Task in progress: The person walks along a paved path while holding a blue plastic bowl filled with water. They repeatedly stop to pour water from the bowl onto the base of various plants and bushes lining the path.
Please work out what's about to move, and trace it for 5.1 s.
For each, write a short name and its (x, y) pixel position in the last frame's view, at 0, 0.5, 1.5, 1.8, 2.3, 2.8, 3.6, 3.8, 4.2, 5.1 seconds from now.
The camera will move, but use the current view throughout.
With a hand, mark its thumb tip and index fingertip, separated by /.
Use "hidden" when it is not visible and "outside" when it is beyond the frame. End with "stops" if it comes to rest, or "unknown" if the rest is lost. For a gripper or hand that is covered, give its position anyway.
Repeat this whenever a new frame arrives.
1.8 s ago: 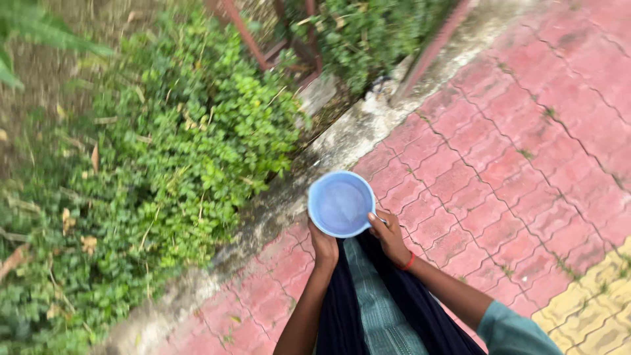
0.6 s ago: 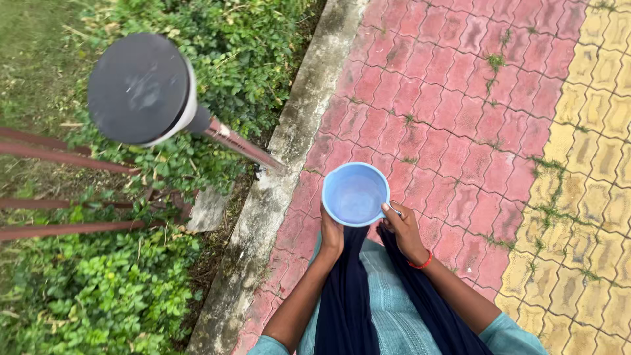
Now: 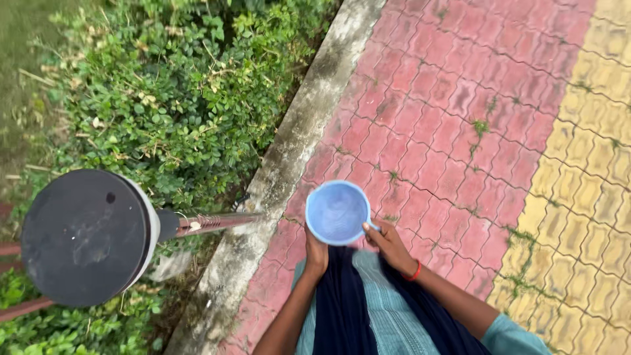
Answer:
blue plastic bowl with handle: (337, 213) (329, 161) (275, 136) (264, 133) (260, 124) (346, 105) (457, 10) outside outside outside
left hand: (306, 224)/(314, 210) (305, 188)/(309, 177) (259, 158)/(264, 151) (247, 151)/(255, 146) (243, 145)/(250, 138) (323, 127)/(326, 120) (418, 20)/(426, 26) outside/(422, 4) outside outside
right hand: (367, 226)/(370, 239) (364, 156)/(357, 167) (293, 127)/(298, 137) (278, 123)/(283, 133) (277, 114)/(282, 123) (372, 95)/(378, 107) (489, 4)/(489, 18) outside outside outside

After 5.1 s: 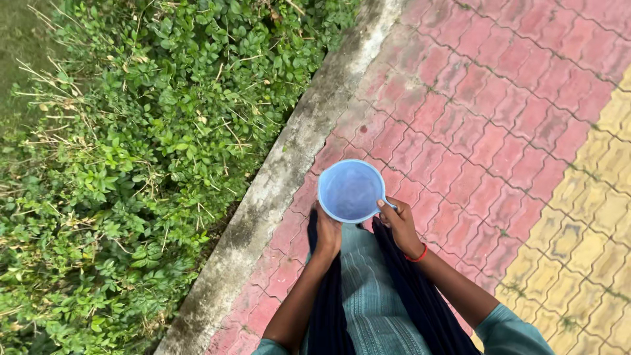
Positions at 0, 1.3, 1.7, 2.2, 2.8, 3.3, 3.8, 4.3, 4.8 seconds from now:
blue plastic bowl with handle: (351, 191) (283, 89) (274, 77) (321, 93) (479, 86) (596, 38) outside outside outside
left hand: (317, 203)/(329, 192) (263, 109)/(278, 107) (254, 100)/(269, 98) (297, 118)/(299, 108) (434, 100)/(441, 92) (554, 23)/(556, 32) outside outside outside
right hand: (381, 201)/(383, 217) (299, 66)/(303, 82) (289, 51)/(296, 68) (350, 74)/(359, 90) (526, 84)/(525, 106) outside/(624, 77) outside outside outside

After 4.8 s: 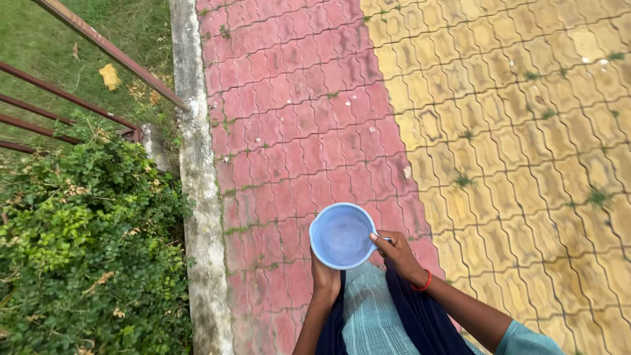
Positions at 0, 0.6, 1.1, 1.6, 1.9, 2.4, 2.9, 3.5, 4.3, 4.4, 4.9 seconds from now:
blue plastic bowl with handle: (343, 236) (267, 140) (221, 110) (198, 90) (167, 101) (123, 136) (93, 157) (83, 161) (158, 61) (168, 47) outside
left hand: (312, 243)/(324, 231) (243, 155)/(255, 148) (205, 132)/(213, 125) (195, 122)/(198, 118) (162, 129)/(163, 128) (133, 165)/(134, 160) (107, 185)/(116, 180) (93, 185)/(102, 182) (148, 86)/(162, 83) (156, 71)/(170, 69) (184, 0)/(199, 1)
right hand: (373, 236)/(385, 253) (287, 130)/(299, 143) (233, 87)/(248, 93) (198, 59)/(214, 61) (169, 75)/(185, 77) (115, 107)/(124, 117) (70, 134)/(85, 139) (66, 137)/(80, 142) (160, 37)/(170, 45) (173, 26)/(182, 33) outside

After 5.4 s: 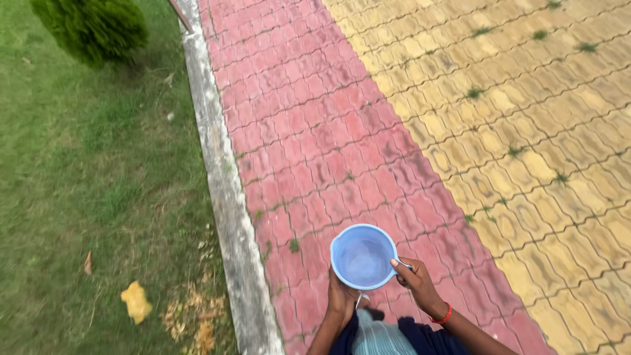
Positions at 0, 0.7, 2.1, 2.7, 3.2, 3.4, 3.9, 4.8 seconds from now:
blue plastic bowl with handle: (364, 256) (309, 132) (224, 15) outside outside outside outside outside
left hand: (331, 263)/(348, 255) (285, 146)/(295, 141) (209, 30)/(220, 31) (188, 1)/(196, 3) outside outside outside outside
right hand: (395, 260)/(406, 277) (330, 124)/(339, 135) (234, 1)/(240, 8) outside outside outside outside outside

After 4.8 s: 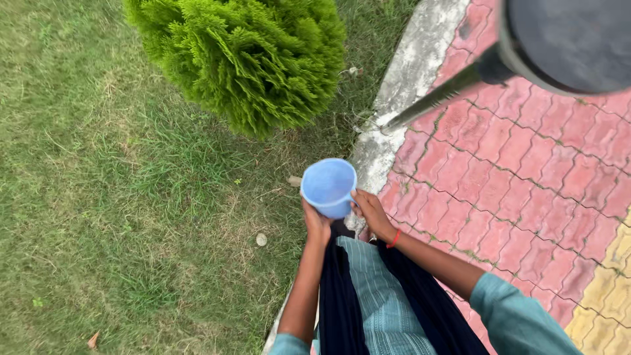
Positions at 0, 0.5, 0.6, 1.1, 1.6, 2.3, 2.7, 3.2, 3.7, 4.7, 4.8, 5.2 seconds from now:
blue plastic bowl with handle: (328, 187) (299, 142) (297, 138) (309, 146) (415, 214) (555, 331) (556, 346) (562, 328) (581, 273) outside outside outside
left hand: (300, 195)/(311, 184) (274, 147)/(288, 140) (272, 144)/(287, 139) (276, 158)/(289, 144) (384, 200)/(394, 194) (536, 290)/(536, 294) (545, 303)/(539, 310) (543, 286)/(541, 290) (550, 237)/(551, 245) (593, 49)/(600, 54) (598, 25)/(601, 29) outside
right hand: (353, 194)/(352, 206) (316, 133)/(316, 148) (314, 129)/(314, 144) (335, 155)/(342, 173) (449, 244)/(441, 257) outside outside outside (604, 319)/(584, 329) outside outside outside

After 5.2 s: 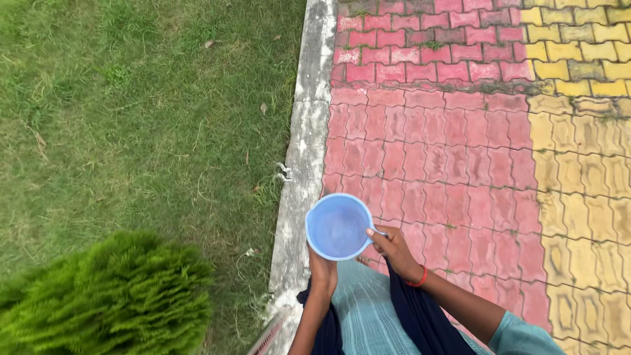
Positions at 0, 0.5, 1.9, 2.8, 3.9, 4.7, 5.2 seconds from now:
blue plastic bowl with handle: (339, 227) (308, 160) outside outside outside outside outside
left hand: (309, 237)/(318, 224) (282, 167)/(295, 161) (315, 2)/(327, 8) outside outside outside outside
right hand: (371, 230)/(376, 245) (332, 156)/(337, 171) outside/(358, 2) outside outside outside outside

